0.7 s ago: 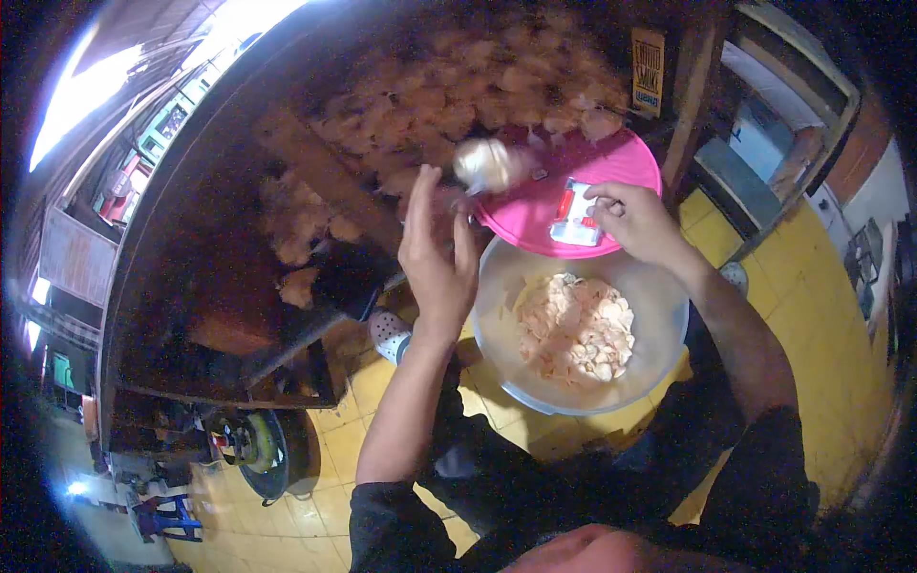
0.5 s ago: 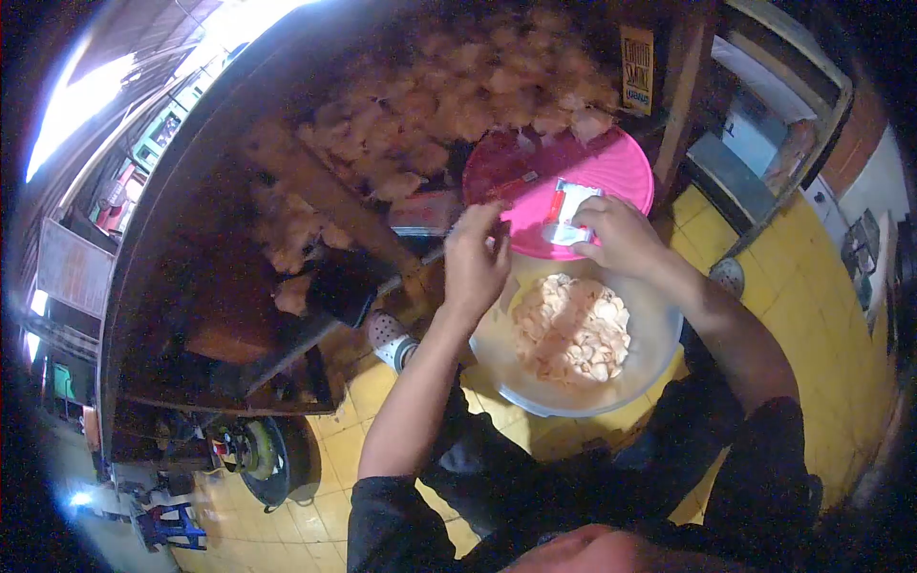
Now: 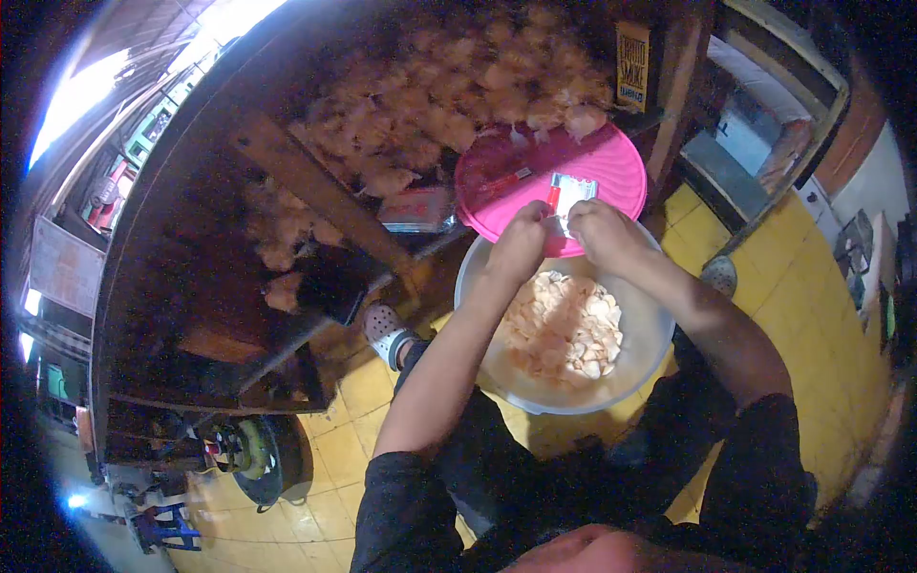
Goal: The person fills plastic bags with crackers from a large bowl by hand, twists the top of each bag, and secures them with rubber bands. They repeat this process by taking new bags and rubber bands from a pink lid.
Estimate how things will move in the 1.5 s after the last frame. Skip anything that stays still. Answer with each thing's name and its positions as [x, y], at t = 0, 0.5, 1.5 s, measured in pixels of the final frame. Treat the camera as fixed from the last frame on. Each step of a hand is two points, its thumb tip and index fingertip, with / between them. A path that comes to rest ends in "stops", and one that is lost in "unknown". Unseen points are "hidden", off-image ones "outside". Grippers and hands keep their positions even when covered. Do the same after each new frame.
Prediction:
left hand: [543, 229]/[553, 213] [550, 219]/[549, 212] [534, 216]/[533, 205]
right hand: [578, 229]/[579, 225] [573, 217]/[570, 209] [616, 148]/[605, 152]

